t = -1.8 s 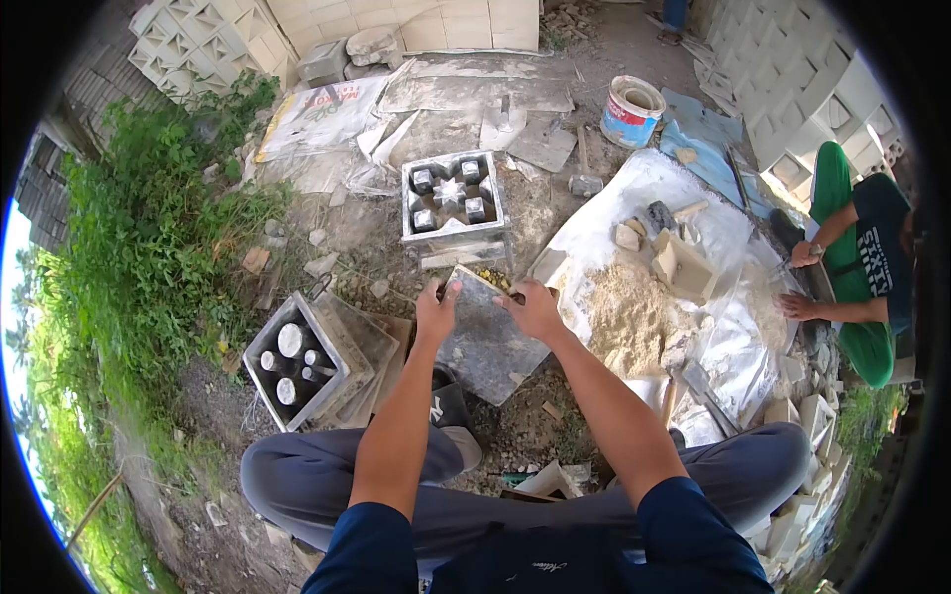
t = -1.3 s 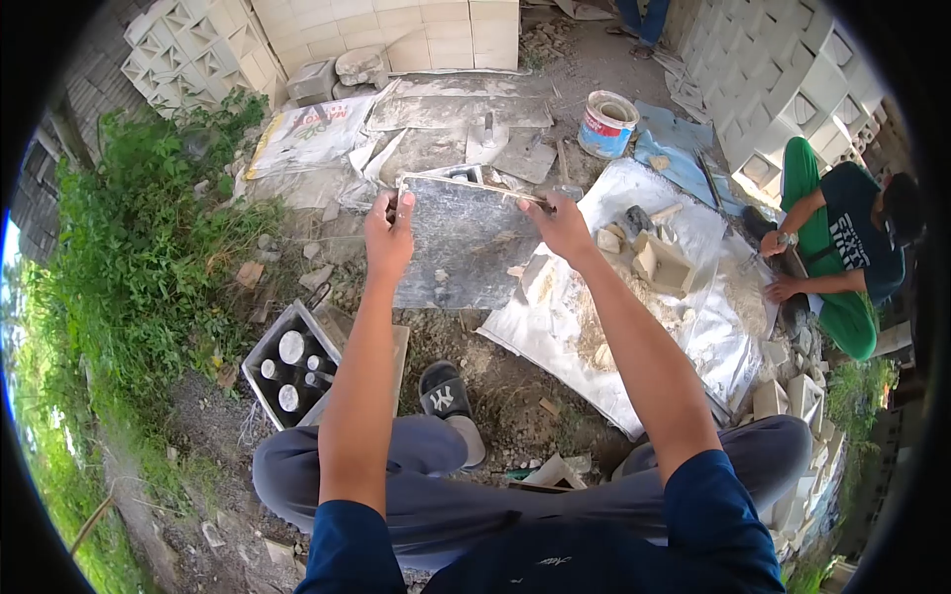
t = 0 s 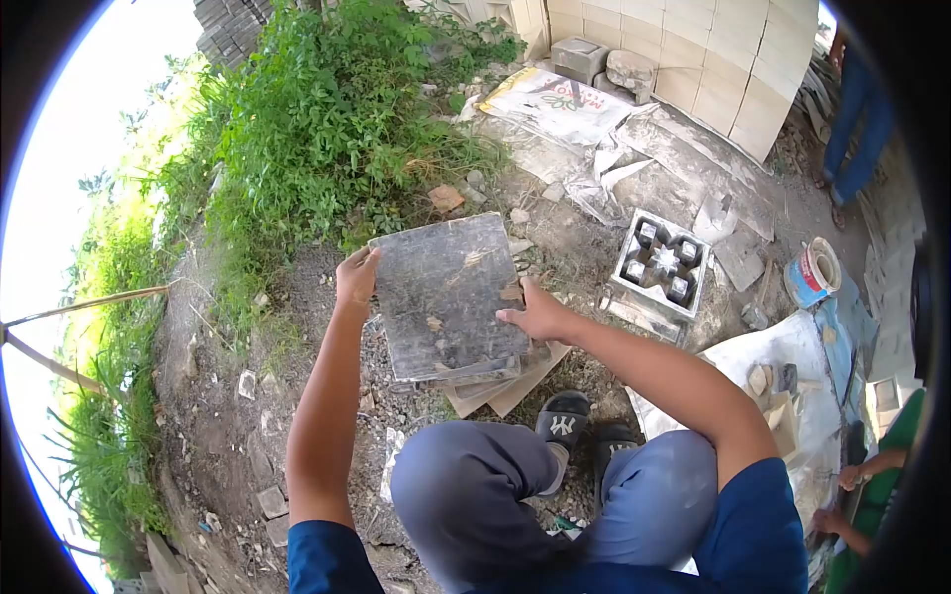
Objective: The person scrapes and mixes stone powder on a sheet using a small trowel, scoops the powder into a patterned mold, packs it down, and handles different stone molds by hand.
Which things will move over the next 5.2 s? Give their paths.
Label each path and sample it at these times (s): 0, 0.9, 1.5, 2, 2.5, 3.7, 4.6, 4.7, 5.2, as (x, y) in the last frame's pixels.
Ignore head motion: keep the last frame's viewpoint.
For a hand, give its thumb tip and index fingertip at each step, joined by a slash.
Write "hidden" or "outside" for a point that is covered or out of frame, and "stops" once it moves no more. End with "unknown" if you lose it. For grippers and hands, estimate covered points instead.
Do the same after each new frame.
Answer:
dark square board: (449, 297) (471, 304) stops
small trowel with wooden handle: (719, 513) (719, 513) (719, 513) (716, 509) (716, 499) (726, 475) (781, 405) (782, 378) (723, 254)
left hand: (376, 249)/(376, 248) (630, 230)/(622, 209) (706, 373)/(717, 359) (701, 454)/(712, 446) (707, 469)/(726, 442) (728, 460)/(744, 435) (721, 355)/(738, 320) (705, 328)/(718, 291) (644, 254)/(640, 220)
right hand: (498, 309)/(517, 281) (802, 384)/(800, 366) (795, 418)/(794, 413) (701, 522)/(707, 524) (704, 506)/(717, 502) (727, 482)/(729, 476) (788, 428)/(785, 418) (793, 402)/(788, 392) (741, 273)/(731, 265)

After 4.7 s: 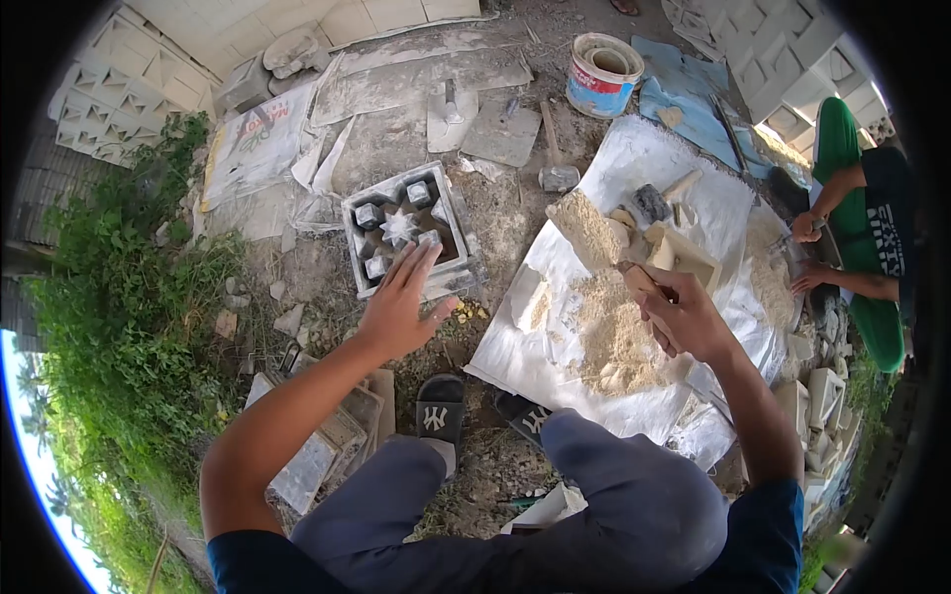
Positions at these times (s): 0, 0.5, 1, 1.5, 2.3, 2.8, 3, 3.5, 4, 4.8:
small trowel with wooden handle: (612, 260) (427, 188) (406, 216) (408, 238) (453, 212) (646, 292) (656, 368) (620, 363) (622, 331) (397, 245)
left hand: (452, 299)/(437, 244) (353, 264)/(326, 234) (344, 266)/(323, 244) (347, 264)/(331, 245) (372, 258)/(354, 235) (482, 298)/(487, 261) (546, 332)/(561, 302) (585, 383)/(599, 345) (567, 346)/(572, 326) (469, 360)/(475, 345)
right hand: (642, 295)/(630, 278) (443, 205)/(436, 197) (413, 232)/(409, 218) (421, 256)/(408, 231) (482, 252)/(454, 216) (631, 336)/(647, 311) (644, 393)/(659, 381) (616, 385)/(624, 375) (634, 351)/(631, 339) (401, 259)/(400, 242)

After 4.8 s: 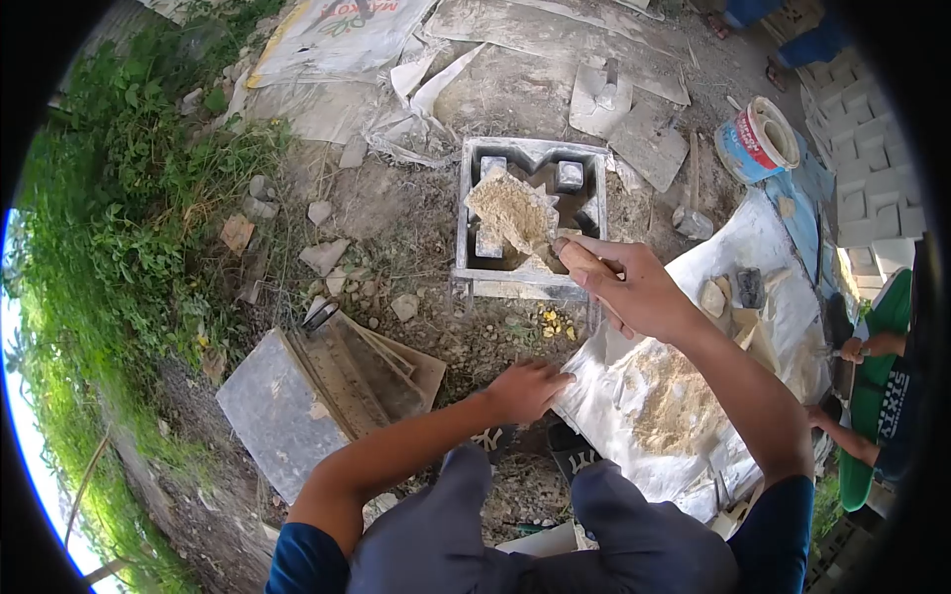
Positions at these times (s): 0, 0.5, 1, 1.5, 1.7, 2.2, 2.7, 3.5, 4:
small trowel with wooden handle: (544, 236) (539, 248) (580, 232) (683, 366) (677, 378) (677, 378) (677, 378) hidden hidden
flat metal tamper with long handle: (720, 475) (720, 475) (720, 475) (720, 475) (720, 475) (720, 475) (709, 470) (893, 404) (818, 188)
left hand: (557, 393)/(571, 378) (551, 388)/(565, 372) (557, 378)/(564, 362) (624, 376)/(634, 352) (623, 386)/(648, 351) (697, 432)/(732, 409) (672, 402)/(703, 371) (509, 355)/(492, 281) (461, 309)/(443, 261)
right hand: (584, 279)/(572, 245) (570, 292)/(561, 248) (616, 305)/(611, 259) (686, 406)/(693, 397) (713, 443)/(717, 433) (737, 484)/(728, 480) (729, 474)/(719, 483) unknown

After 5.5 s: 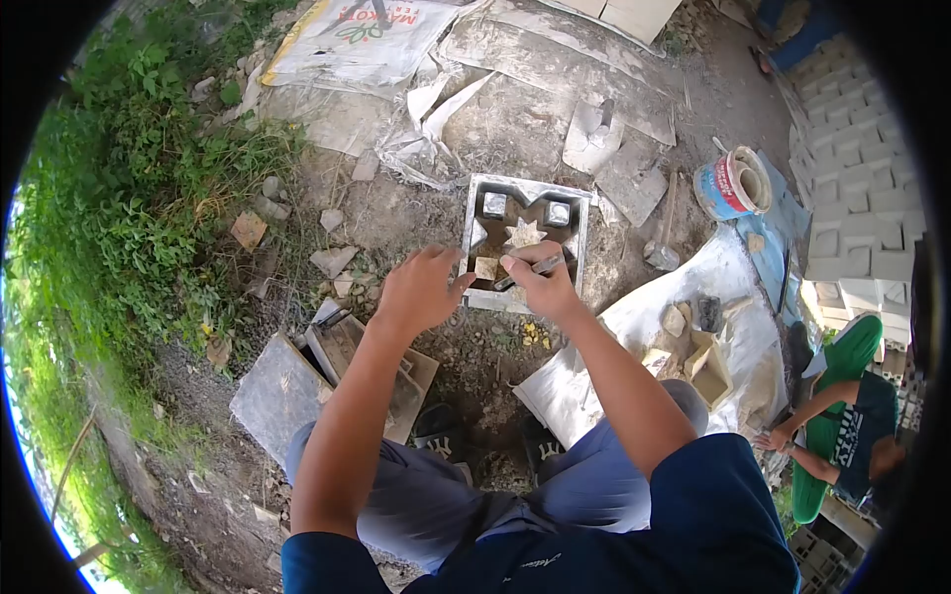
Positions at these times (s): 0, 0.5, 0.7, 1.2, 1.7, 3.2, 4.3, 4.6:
flat metal tamper with long handle: (529, 272) (535, 273) (535, 269) (535, 268) (537, 266) (581, 249) (553, 208) (548, 211)
left hand: (468, 278)/(454, 255) (461, 286)/(451, 264) (461, 284)/(450, 262) (466, 280)/(457, 260) (488, 269)/(478, 250) (491, 253)/(472, 243) (457, 239)/(441, 246) (445, 235)/(446, 249)
right hand: (503, 269)/(509, 261) (503, 267)/(513, 271) (504, 251)/(511, 274) (510, 241)/(533, 277) (510, 238)/(531, 271) (594, 208)/(592, 243) (616, 215)/(604, 219) (608, 243)/(586, 247)

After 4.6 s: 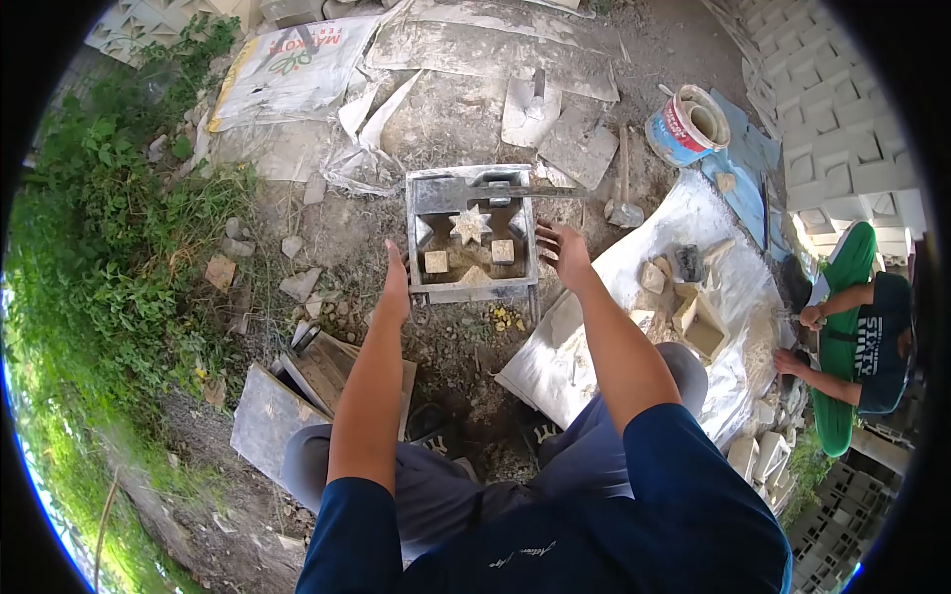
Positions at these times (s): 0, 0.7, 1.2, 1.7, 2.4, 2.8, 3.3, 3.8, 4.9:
square metal mold with star pattern: (471, 229) (473, 226) (477, 235) (481, 265) (487, 311) stops
flat metal tamper with long handle: (490, 193) (490, 193) (490, 193) (490, 193) (490, 193) (512, 268) (553, 352) (576, 413) (572, 369)
left hand: (394, 238)/(403, 252) (399, 241)/(414, 255) (414, 258)/(430, 272) (413, 284)/(429, 296) (422, 312)/(442, 316) (416, 316)/(425, 317) (421, 347)/(425, 332) (467, 377)/(463, 357) (484, 359)/(467, 328)
right hand: (557, 211)/(537, 220) (551, 236)/(538, 272) (548, 244)/(536, 267) (541, 286)/(542, 308) (567, 287)/(568, 295) (590, 243)/(569, 256) (640, 368)/(610, 398) (610, 424)/(601, 445) (552, 350)/(558, 390)

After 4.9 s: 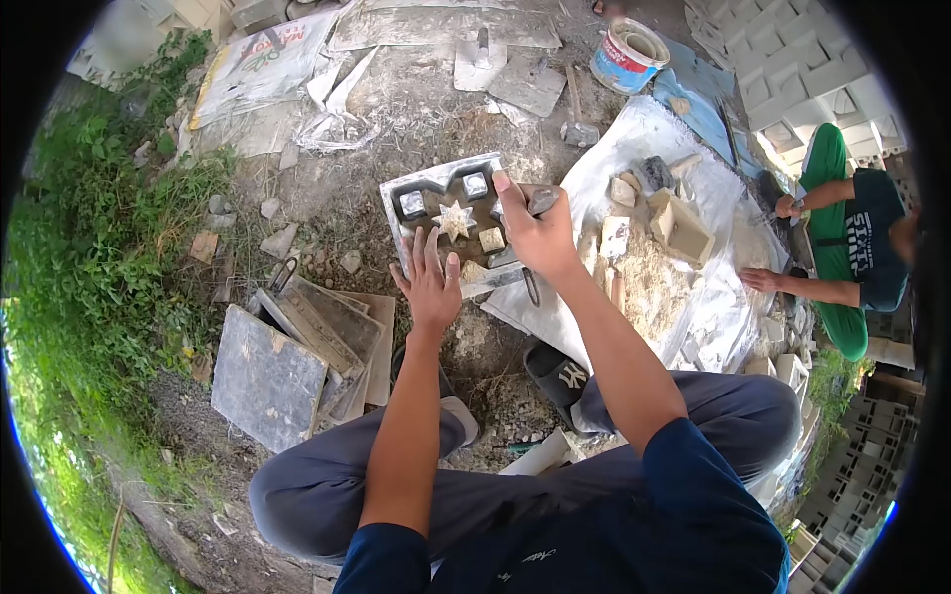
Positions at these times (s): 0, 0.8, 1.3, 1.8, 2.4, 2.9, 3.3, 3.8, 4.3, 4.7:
dark square board: (269, 377) (269, 377) (269, 377) (269, 377) (269, 377) (269, 377) (269, 377) (267, 379) (278, 313) (348, 223)
flat metal tamper with long handle: (532, 211) (609, 220) (491, 203) (483, 221) stops
left hand: (453, 254)/(433, 229) (447, 256)/(430, 229) (442, 258)/(416, 229) (459, 253)/(429, 226) (607, 248)/(571, 198) (468, 307)/(416, 276) (347, 368)/(303, 362) (268, 418)/(260, 434) (250, 394)/(235, 392) (234, 420)/(234, 404)
right hand: (502, 183)/(520, 228) (616, 145)/(611, 201) (569, 197)/(559, 196) (567, 228)/(559, 236) (767, 265)/(742, 246) (561, 180)/(520, 177) (334, 284)/(327, 289) (301, 383)/(302, 336) (316, 308)/(334, 286) (374, 236)/(382, 218)

